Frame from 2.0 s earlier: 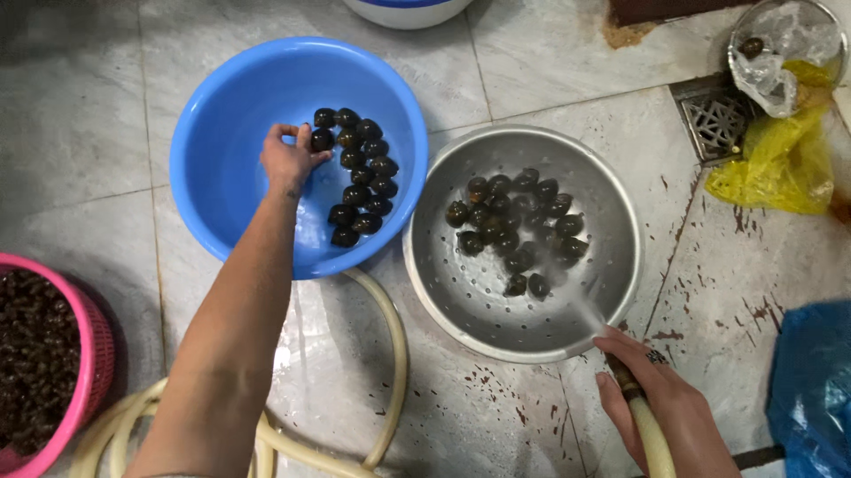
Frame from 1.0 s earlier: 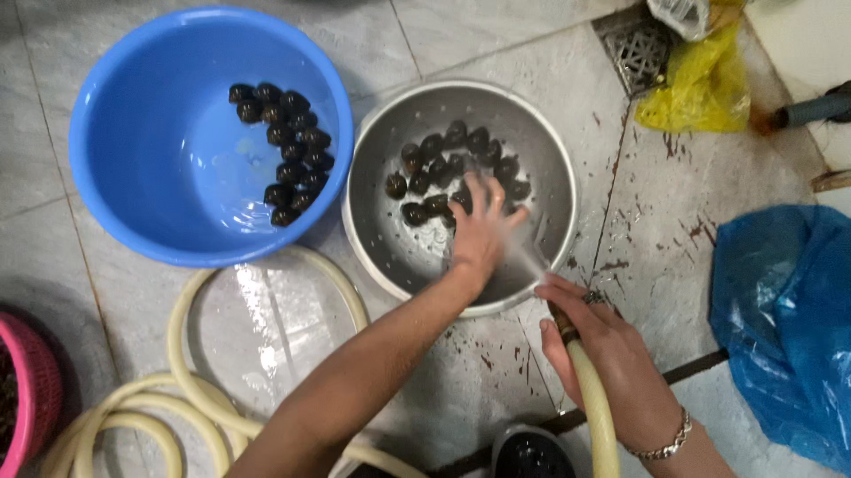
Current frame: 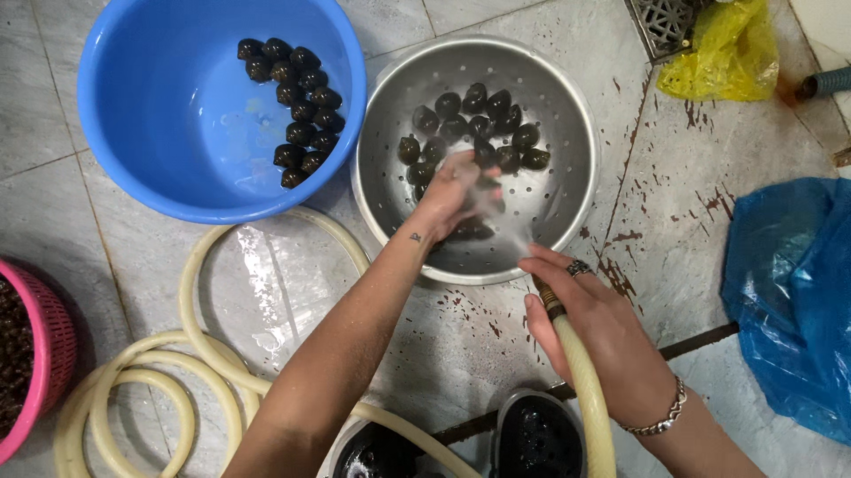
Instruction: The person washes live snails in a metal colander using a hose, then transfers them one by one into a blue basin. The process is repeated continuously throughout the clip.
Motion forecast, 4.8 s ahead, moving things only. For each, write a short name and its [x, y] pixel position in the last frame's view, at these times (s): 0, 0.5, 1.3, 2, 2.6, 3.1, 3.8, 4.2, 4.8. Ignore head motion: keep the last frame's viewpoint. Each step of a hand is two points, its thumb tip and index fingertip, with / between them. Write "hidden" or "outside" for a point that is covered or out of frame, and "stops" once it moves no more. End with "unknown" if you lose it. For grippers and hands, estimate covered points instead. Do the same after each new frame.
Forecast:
handful of dark snails: [469, 179] [468, 176] [472, 170] [473, 171] [462, 158] [455, 158] [458, 168] [469, 167] [463, 155]
left hand: [479, 166]/[478, 156] [465, 156]/[474, 148] [473, 148]/[487, 147] [470, 138]/[487, 153] [456, 132]/[472, 135] [485, 164]/[478, 132] [487, 161]/[486, 150] [471, 148]/[483, 135] [449, 130]/[483, 132]

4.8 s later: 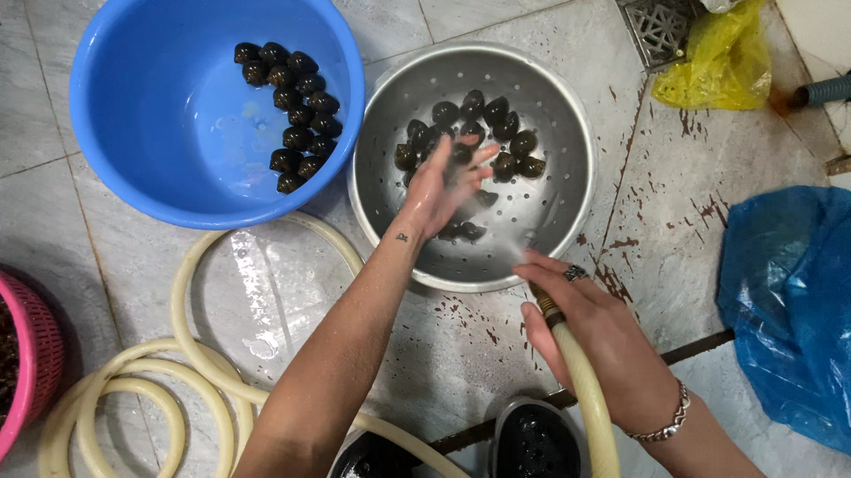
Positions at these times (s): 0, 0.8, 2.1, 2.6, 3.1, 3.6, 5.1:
cream hose with brass nozzle: [577, 362] [583, 309] [595, 315] [596, 328] [584, 353] [596, 353] [588, 361]
handful of dark snails: [460, 161] [255, 96] [267, 101] [266, 97] stops
handful of dark snails: hidden hidden hidden hidden [438, 191] hidden [464, 184]
left hand: [445, 136]/[479, 138] [256, 70]/[246, 55] [260, 77]/[253, 90] [274, 58]/[259, 47] [463, 215]/[477, 175] [493, 243]/[497, 205] [459, 153]/[474, 161]
right hand: [527, 310]/[520, 267] [533, 279]/[521, 244] [546, 282]/[537, 250] [548, 284]/[544, 246] [532, 302]/[527, 263] [542, 303]/[535, 265] [534, 313]/[528, 270]

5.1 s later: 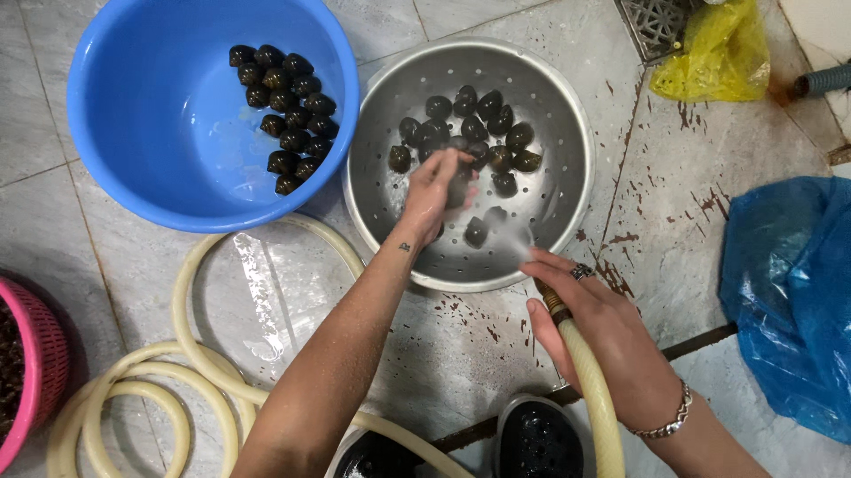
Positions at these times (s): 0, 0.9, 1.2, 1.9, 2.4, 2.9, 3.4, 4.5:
left hand: [454, 152]/[469, 159] [456, 154]/[461, 149] [455, 152]/[467, 153] [467, 156]/[476, 157] [484, 180]/[481, 160] [476, 160]/[473, 154] [481, 176]/[476, 158] [476, 167]/[474, 161]

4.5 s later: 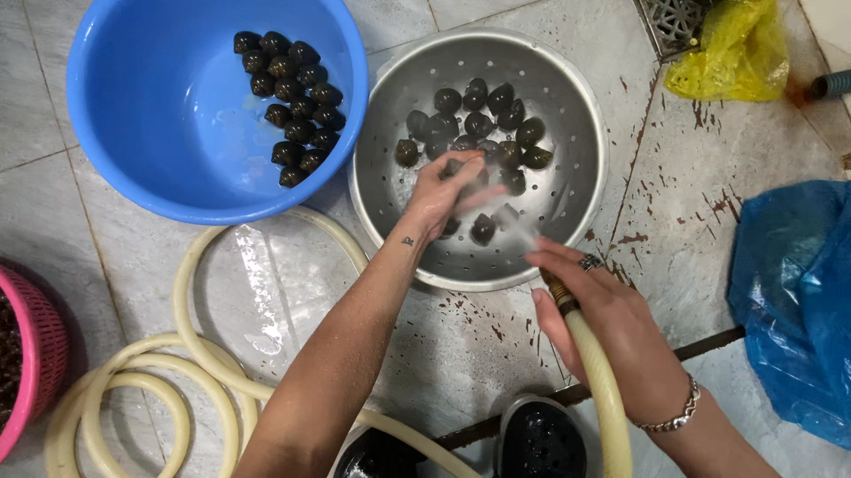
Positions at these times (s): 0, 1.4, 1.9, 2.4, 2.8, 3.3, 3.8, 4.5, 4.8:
cream hose with brass nozzle: [592, 351] [584, 353] [582, 354] [595, 337] [609, 320] [596, 296] [611, 308] [619, 315] [618, 314]
handful of dark snails: [464, 174] [462, 172] [460, 167] [466, 171] [321, 58] [233, 100] [247, 106] [263, 125] [264, 128]
left hand: [486, 163]/[484, 157] [445, 138]/[475, 148] [469, 148]/[467, 140] [470, 147]/[478, 142] [326, 44]/[328, 27] [267, 104]/[244, 97] [274, 106]/[267, 97] [289, 126]/[272, 126] [289, 116]/[276, 130]
right hand: [535, 301]/[529, 258] [529, 304]/[522, 261] [528, 307]/[520, 263] [538, 291]/[529, 247] [557, 286]/[548, 244] [549, 273]/[537, 233] [559, 274]/[551, 236] [566, 281]/[558, 241] [566, 279]/[557, 238]

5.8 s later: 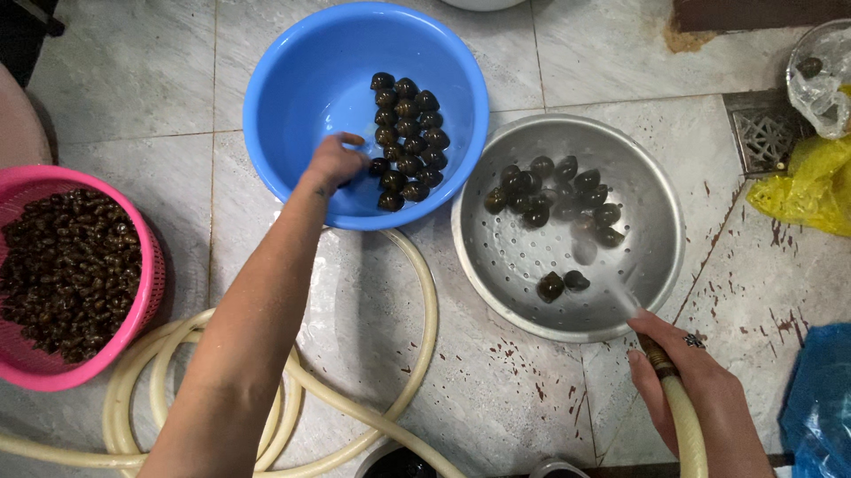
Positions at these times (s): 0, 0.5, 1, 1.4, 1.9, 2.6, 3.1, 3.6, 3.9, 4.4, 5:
cream hose with brass nozzle: [685, 414] [691, 419] [662, 431] [690, 439] [685, 451] [664, 442] [682, 440] [672, 445] [680, 440] [670, 446] [670, 450]
handful of dark snails: [356, 174] [366, 184] [381, 185] stops
handful of dark snails: hidden hidden hidden hidden [560, 207] [567, 229] [554, 245] [562, 234] [559, 245] [554, 227] [558, 233]
left hand: [369, 163]/[366, 143] [378, 203]/[355, 163] [445, 179]/[469, 148] [596, 268]/[622, 217] [545, 226]/[584, 208] [555, 198]/[587, 213] [569, 221]/[568, 218] [573, 233]/[572, 217] [563, 215]/[569, 223] [552, 194]/[561, 205] [569, 213]/[579, 214]
right hand: [634, 362]/[632, 324] [641, 366]/[641, 325] [616, 370]/[610, 340] [646, 369]/[655, 332] [641, 379]/[651, 339] [616, 374]/[623, 330] [631, 374]/[640, 332] [622, 378]/[631, 335] [626, 372]/[638, 330] [622, 376]/[628, 336] [619, 381]/[625, 338]

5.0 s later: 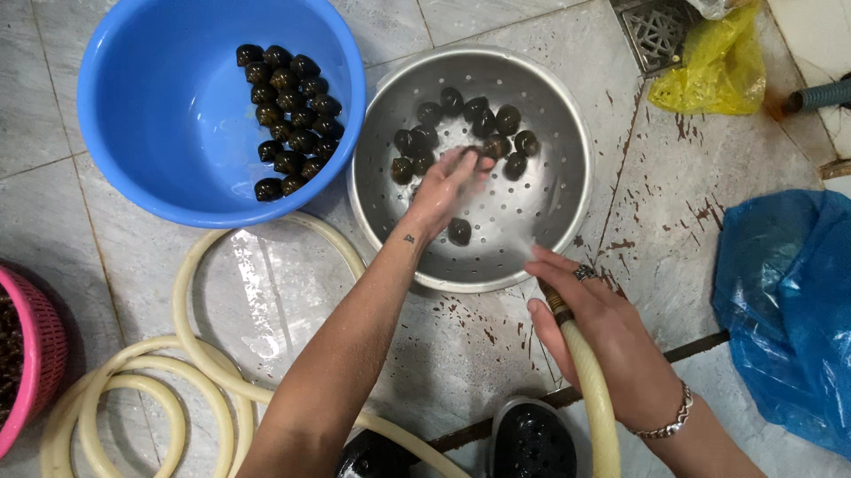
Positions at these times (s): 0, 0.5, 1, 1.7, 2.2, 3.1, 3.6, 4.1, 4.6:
cream hose with brass nozzle: [585, 360] [596, 349] [580, 363] [580, 361] [581, 358] [582, 354] [593, 345] [598, 313] [604, 313]
handful of dark snails: [468, 177] [464, 176] [468, 180] [464, 175] [462, 178] [461, 166] [449, 151] [235, 139] [258, 164]
left hand: [472, 154]/[485, 153] [491, 172]/[483, 157] [477, 160]/[486, 161] [455, 145]/[475, 152] [459, 151]/[466, 156] [447, 144]/[461, 138] [461, 124]/[476, 117] [251, 149]/[243, 129] [267, 171]/[254, 155]
right hand: [534, 308]/[529, 265] [543, 299]/[541, 255] [529, 312]/[525, 270] [530, 308]/[524, 268] [529, 310]/[525, 268] [531, 303]/[526, 264] [543, 298]/[537, 253] [549, 288]/[539, 241] [551, 279]/[547, 238]

